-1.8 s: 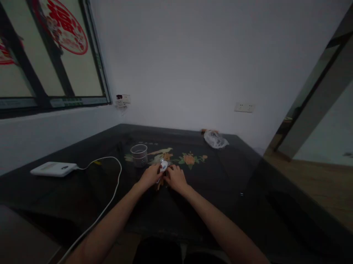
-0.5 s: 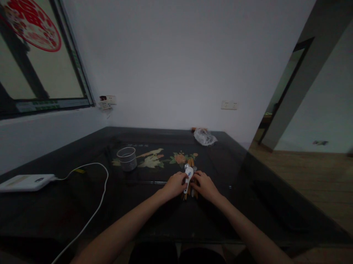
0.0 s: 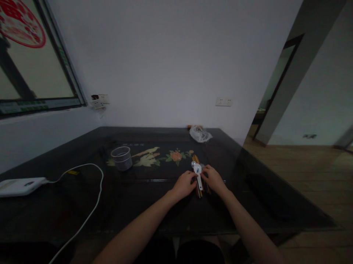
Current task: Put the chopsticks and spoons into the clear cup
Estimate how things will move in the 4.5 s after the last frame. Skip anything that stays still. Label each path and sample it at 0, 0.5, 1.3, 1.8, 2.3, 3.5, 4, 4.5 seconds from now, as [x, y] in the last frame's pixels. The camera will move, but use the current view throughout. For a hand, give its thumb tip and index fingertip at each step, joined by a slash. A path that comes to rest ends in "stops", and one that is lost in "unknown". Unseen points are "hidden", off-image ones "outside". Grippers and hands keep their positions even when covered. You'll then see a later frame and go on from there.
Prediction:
bunch of wooden chopsticks: [198, 177] [196, 179] [197, 178] [195, 178] [196, 178] [193, 178] [187, 176] [187, 176]
left hand: [196, 182]/[199, 177] [196, 182]/[199, 178] [196, 182]/[198, 178] [196, 183]/[198, 178] [196, 183]/[198, 178] [196, 183]/[199, 179] [194, 181]/[195, 175] [176, 169]/[180, 164]

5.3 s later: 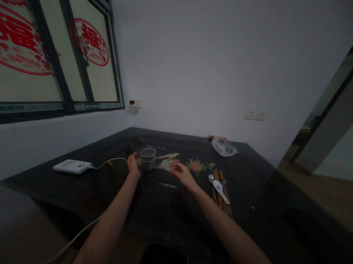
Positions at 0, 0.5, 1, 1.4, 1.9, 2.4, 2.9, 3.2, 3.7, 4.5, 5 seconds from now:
clear plastic cup: [148, 158] [148, 159] [160, 159] [184, 162] [199, 170] [200, 175] stops
left hand: [135, 156]/[137, 153] [141, 156]/[145, 155] [152, 158]/[156, 158] [176, 164]/[179, 161] [197, 181]/[193, 167] [197, 184]/[194, 169] [198, 185]/[195, 171] [198, 185]/[195, 171] [198, 185]/[194, 169] [196, 184]/[193, 170] [195, 182]/[192, 167]
right hand: [171, 171]/[170, 168] [150, 171]/[155, 158] [160, 170]/[164, 158] [187, 174]/[186, 162] [204, 180]/[200, 169] [205, 184]/[203, 176] [206, 186]/[203, 178] [205, 186]/[203, 177] [205, 187]/[204, 177] [203, 187]/[203, 175] [210, 182]/[209, 172]

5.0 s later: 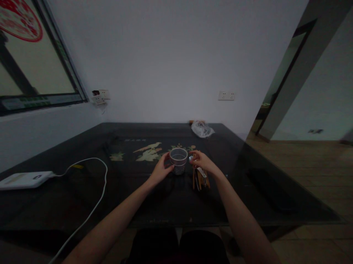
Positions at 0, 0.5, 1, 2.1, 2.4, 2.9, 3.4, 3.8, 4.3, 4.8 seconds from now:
small bunch of wooden chopsticks: [207, 177] [207, 177] hidden [209, 171] [211, 169] [216, 166] [215, 151] [216, 150] [217, 149] [213, 150]
left hand: [175, 165]/[172, 153] [168, 163]/[169, 156] [214, 183]/[218, 182] [205, 183]/[209, 177] [206, 183]/[209, 177] [207, 184]/[212, 177] [206, 180]/[210, 172] [206, 180]/[211, 174] [206, 181]/[212, 175] [194, 163]/[198, 153]
right hand: [189, 163]/[188, 154] [199, 152]/[197, 151] [206, 160]/[206, 160] [204, 163]/[206, 162] [204, 164]/[208, 161] [210, 164]/[212, 159] [210, 148]/[210, 145] [209, 145]/[209, 146] [209, 144]/[209, 144] [209, 144]/[210, 141]

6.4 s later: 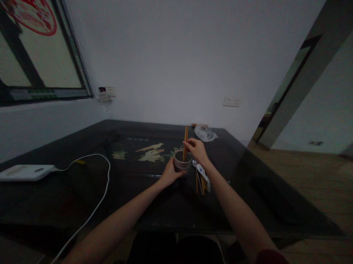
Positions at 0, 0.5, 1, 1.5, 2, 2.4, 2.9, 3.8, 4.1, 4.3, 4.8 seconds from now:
white ceramic soup spoon: [202, 172] [202, 172] [202, 172] [202, 172] [202, 172] [202, 172] [202, 172] [203, 169] [203, 168] [205, 170] [207, 166]
left hand: [185, 172]/[179, 159] [185, 172]/[179, 159] [185, 172]/[179, 159] [185, 172]/[179, 159] [184, 172]/[179, 159] [185, 172]/[176, 153] [187, 179]/[193, 174] [198, 195]/[206, 188] stops
right hand: [183, 142]/[184, 146] [183, 143]/[183, 147] [182, 143]/[184, 147] [182, 144]/[183, 146] [192, 142]/[191, 142] [208, 157]/[206, 160] [202, 167]/[207, 168] [204, 174]/[204, 172] [205, 173]/[205, 172] [206, 173]/[205, 171] [210, 168]/[208, 167]

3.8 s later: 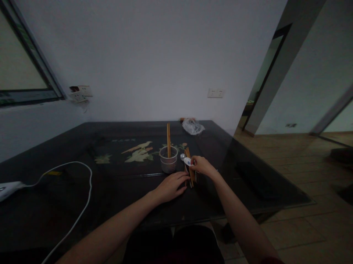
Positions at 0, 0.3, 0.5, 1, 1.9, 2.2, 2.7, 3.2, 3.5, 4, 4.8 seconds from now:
white ceramic soup spoon: [189, 162] [190, 161] [191, 163] [193, 159] [199, 155] stops
left hand: [185, 188]/[193, 180] [185, 188]/[191, 181] [185, 188]/[191, 181] [185, 188]/[191, 181] [185, 188]/[192, 182] [185, 188]/[191, 181] [185, 188]/[192, 181] [190, 178]/[192, 175] [189, 170]/[188, 167] [188, 170]/[187, 165] [183, 170]/[185, 166]
right hand: [192, 167]/[192, 165] [193, 165]/[192, 164] [194, 165]/[193, 164] [197, 160]/[196, 160] [204, 158]/[200, 157] [203, 159]/[200, 158] [202, 158]/[201, 157] [203, 152]/[202, 153] [196, 154]/[194, 155] [189, 161]/[188, 162] [190, 160]/[190, 161]

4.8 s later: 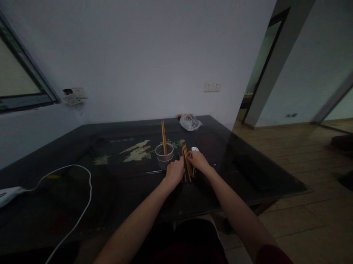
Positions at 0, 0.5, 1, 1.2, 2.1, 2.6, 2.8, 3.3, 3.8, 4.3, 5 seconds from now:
bunch of wooden chopsticks: [187, 161] [187, 161] [187, 161] [187, 161] [188, 161] [188, 161] [188, 161] [188, 162] [187, 154] [187, 149] [188, 151]
left hand: [181, 166]/[182, 162] [182, 168]/[182, 163] [183, 169]/[182, 164] [182, 169]/[181, 165] [190, 164]/[185, 164] [190, 164]/[185, 162] [190, 164]/[185, 162] [190, 164]/[186, 165] [188, 162]/[185, 163] [186, 154]/[187, 155] [187, 157]/[187, 157]
right hand: [187, 156]/[187, 158] [187, 157]/[187, 158] [187, 156]/[187, 158] [187, 156]/[187, 157] [190, 160]/[191, 160] [190, 159]/[191, 159] [190, 159]/[191, 159] [189, 154]/[189, 157] [184, 149]/[187, 154] [185, 149]/[187, 152] [185, 150]/[183, 151]

